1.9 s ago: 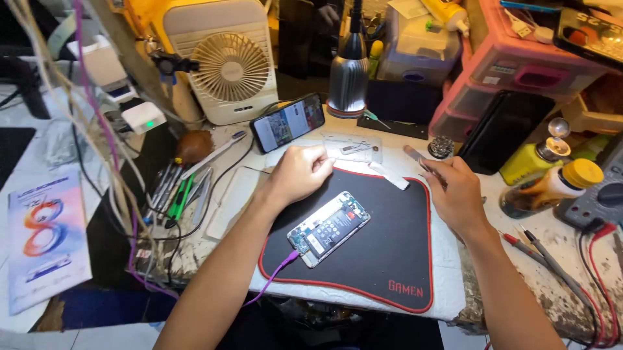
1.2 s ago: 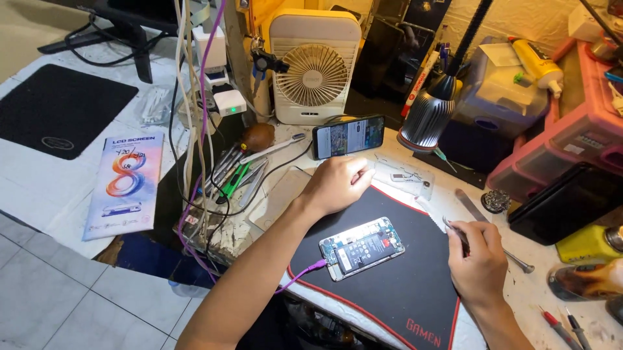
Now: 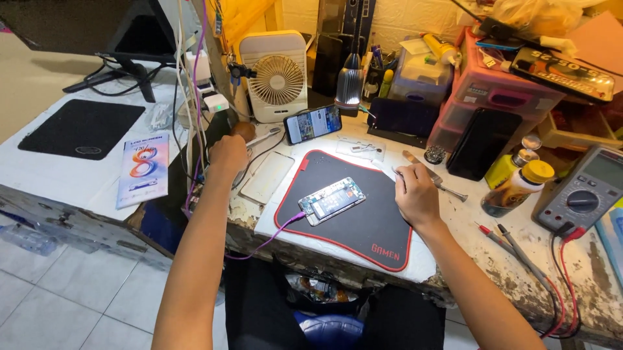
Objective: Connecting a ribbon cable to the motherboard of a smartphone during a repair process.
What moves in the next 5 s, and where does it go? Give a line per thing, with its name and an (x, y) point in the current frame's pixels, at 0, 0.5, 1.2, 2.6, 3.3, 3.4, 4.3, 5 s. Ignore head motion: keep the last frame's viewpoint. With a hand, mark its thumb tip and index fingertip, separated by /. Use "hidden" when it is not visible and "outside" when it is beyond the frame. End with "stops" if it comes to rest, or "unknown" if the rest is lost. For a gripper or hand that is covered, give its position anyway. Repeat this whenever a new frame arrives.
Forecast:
metal tweezers: (400, 178) (395, 179) (378, 172) (376, 184) hidden hidden hidden hidden
left hand: (241, 154)/(240, 154) (249, 155)/(239, 153) (251, 147)/(246, 147) (343, 174)/(342, 175) (347, 181)/(346, 181) stops
right hand: (397, 175)/(397, 173) (393, 175)/(393, 173) (373, 171)/(370, 167) (373, 181)/(368, 184) (364, 180)/(358, 181) stops

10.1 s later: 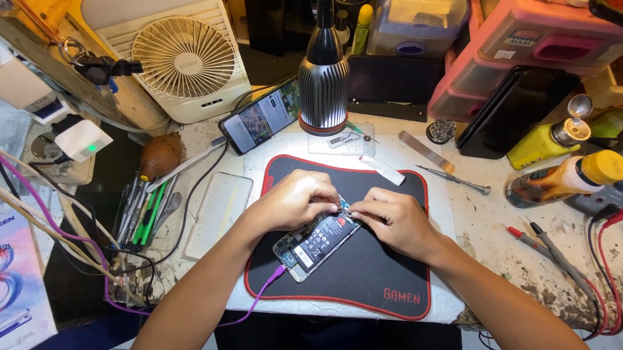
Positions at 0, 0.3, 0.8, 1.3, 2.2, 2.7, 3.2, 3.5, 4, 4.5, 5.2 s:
left hand: (336, 207)/(334, 210) (339, 207)/(331, 211) (311, 196)/(314, 205) (307, 208)/(309, 218) (329, 205)/(326, 205) stops
right hand: (356, 207)/(346, 210) (356, 207)/(348, 210) (357, 229)/(353, 210) (355, 220)/(354, 210) (353, 208)/(344, 205) stops

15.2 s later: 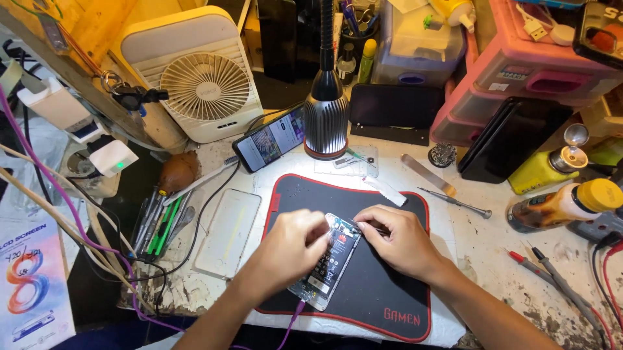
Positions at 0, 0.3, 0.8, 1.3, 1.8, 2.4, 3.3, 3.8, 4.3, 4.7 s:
purple charging cable: (286, 335) (223, 348) (199, 342) stops
left hand: (328, 237)/(317, 242) (339, 285)/(330, 281) (331, 268)/(337, 262) (334, 245)/(337, 243) stops

